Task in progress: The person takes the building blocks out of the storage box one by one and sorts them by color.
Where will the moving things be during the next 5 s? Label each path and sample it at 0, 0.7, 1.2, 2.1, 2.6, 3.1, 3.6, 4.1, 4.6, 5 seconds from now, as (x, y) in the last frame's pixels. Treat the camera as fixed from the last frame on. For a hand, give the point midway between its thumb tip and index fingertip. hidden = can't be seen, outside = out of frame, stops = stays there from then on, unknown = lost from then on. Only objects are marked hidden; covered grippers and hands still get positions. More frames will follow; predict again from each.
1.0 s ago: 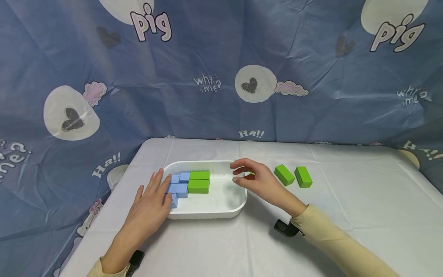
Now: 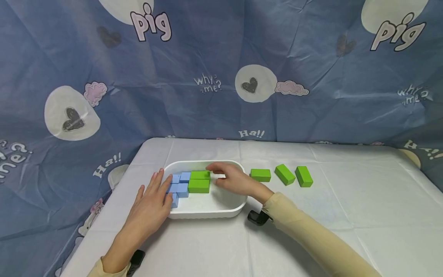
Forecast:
green rectangular block: (200, 175) (201, 178) (202, 183) (203, 188) (202, 188) (201, 181) (202, 176) (205, 168) (209, 167) (226, 161)
green rectangular block: (199, 186) (199, 189) (196, 197) (194, 199) stops
right hand: (206, 175) (203, 178) (200, 181) (200, 188) (198, 187) (197, 181) (197, 175) (202, 166) (207, 165) (223, 159)

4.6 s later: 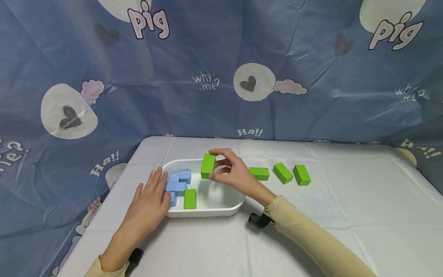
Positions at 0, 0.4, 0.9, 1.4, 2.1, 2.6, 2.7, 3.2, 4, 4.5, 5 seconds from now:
green rectangular block: (208, 165) (224, 160) (244, 155) (261, 155) (292, 156) (311, 161) (313, 163) (317, 171) (322, 175) stops
right hand: (205, 164) (221, 158) (242, 153) (259, 153) (291, 154) (309, 160) (311, 161) (314, 169) (322, 173) (325, 167) (313, 164)

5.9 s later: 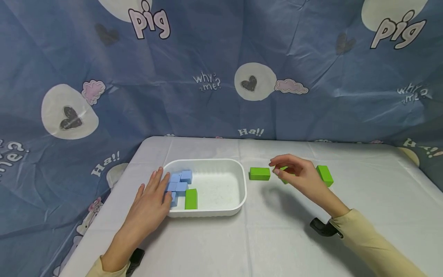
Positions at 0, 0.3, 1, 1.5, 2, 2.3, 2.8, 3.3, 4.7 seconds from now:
right hand: (268, 168) (249, 174) (218, 182) (200, 190) (191, 190) (191, 191) (194, 202) (193, 204) (193, 189)

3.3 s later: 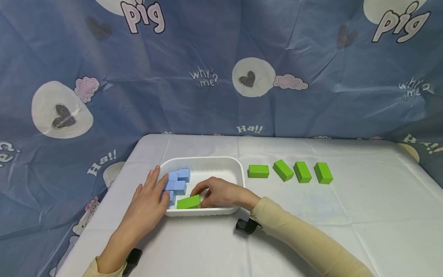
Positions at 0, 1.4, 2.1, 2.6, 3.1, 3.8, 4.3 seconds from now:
green rectangular block: (189, 202) (188, 191) (190, 176) (202, 171) (228, 163) (261, 159) (286, 159)
right hand: (191, 203) (191, 188) (195, 175) (207, 170) (230, 164) (265, 161) (289, 162)

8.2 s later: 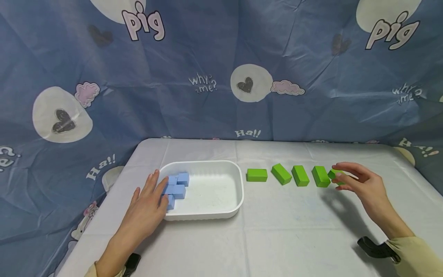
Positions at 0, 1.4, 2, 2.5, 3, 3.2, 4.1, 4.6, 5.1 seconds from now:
light blue cube: (183, 178) (183, 178) (183, 178) (183, 178) (183, 178) (183, 178) (183, 178) (182, 183) (185, 193)
right hand: (332, 171) (265, 173) (238, 179) (219, 183) (202, 183) (196, 184) (184, 178) (183, 181) (182, 193)

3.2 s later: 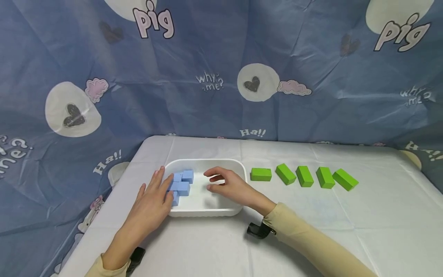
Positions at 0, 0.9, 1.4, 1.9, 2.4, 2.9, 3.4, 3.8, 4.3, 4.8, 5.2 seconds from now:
light blue cube: (188, 175) (188, 175) (187, 180) (190, 190) (191, 192) (190, 188) (193, 183) (201, 180) (216, 176) (235, 177) (252, 183)
right hand: (201, 182) (189, 176) (188, 178) (187, 190) (188, 193) (187, 188) (189, 184) (197, 181) (212, 177) (231, 178) (248, 184)

